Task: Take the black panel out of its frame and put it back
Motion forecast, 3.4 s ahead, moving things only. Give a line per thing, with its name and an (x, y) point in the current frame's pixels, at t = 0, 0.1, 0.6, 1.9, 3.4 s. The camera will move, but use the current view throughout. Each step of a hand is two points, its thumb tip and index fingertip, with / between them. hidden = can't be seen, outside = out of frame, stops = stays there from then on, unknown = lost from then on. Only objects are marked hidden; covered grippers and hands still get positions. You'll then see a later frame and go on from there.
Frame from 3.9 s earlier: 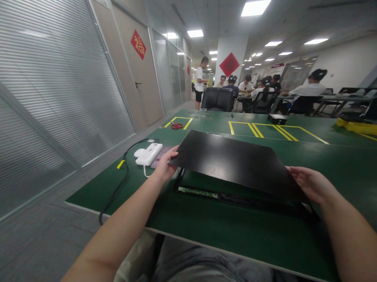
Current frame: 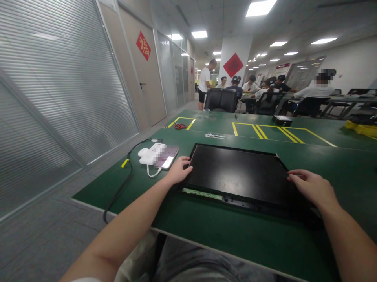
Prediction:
left hand: (191, 168)/(192, 166) (191, 168)/(192, 166) (192, 168)/(192, 167) (188, 168)/(188, 162) (191, 159)/(190, 154)
right hand: (291, 176)/(289, 176) (291, 176)/(289, 176) (291, 176)/(288, 176) (300, 176)/(299, 180) (296, 184)/(294, 179)

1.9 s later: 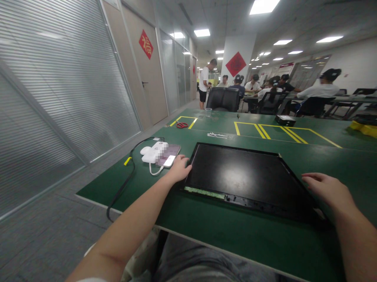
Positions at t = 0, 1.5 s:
left hand: (190, 166)/(190, 161) (193, 158)/(192, 153)
right hand: (304, 177)/(302, 180) (299, 184)/(297, 180)

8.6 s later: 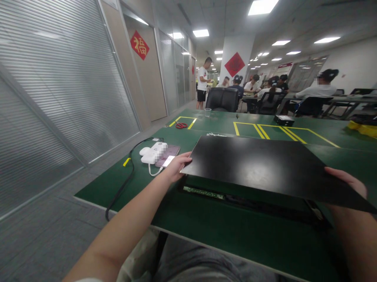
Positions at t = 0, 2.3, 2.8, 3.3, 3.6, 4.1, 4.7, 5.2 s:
flat black display panel: (254, 164) (239, 170) (239, 170) (239, 169) (239, 169) (237, 171) stops
left hand: (192, 159)/(198, 154) (197, 168)/(196, 160) (196, 168)/(195, 161) (196, 168)/(195, 161) (197, 166)/(194, 160) (195, 168)/(194, 162) (194, 169)/(195, 164) (192, 169)/(196, 160)

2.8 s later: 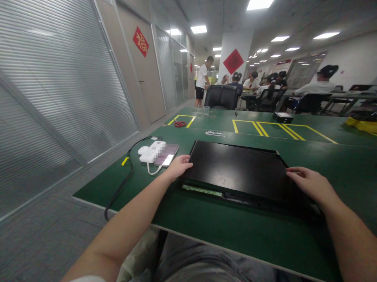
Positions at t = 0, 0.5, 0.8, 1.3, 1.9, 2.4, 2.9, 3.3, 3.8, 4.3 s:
left hand: (195, 166)/(194, 159) (195, 166)/(193, 159) (196, 164)/(193, 158) (194, 166)/(193, 160) (193, 168)/(194, 162) (191, 167)/(194, 158) (188, 165)/(188, 162) (186, 165)/(189, 162) (191, 160)/(192, 155) (190, 158)/(189, 152)

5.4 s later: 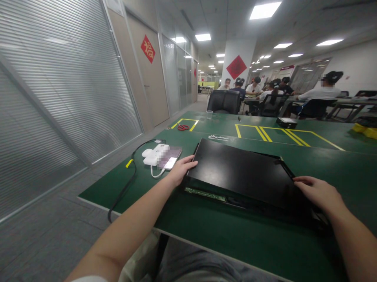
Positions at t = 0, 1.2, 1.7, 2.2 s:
flat black display panel: (242, 169) (242, 169) (243, 164) (256, 164)

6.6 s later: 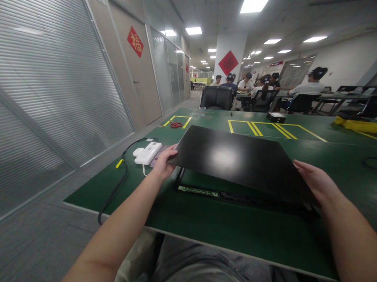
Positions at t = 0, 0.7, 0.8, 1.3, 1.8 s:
left hand: (178, 153)/(183, 144) (182, 159)/(182, 152) (183, 159)/(183, 153) (187, 161)/(187, 154) (188, 164)/(189, 156)

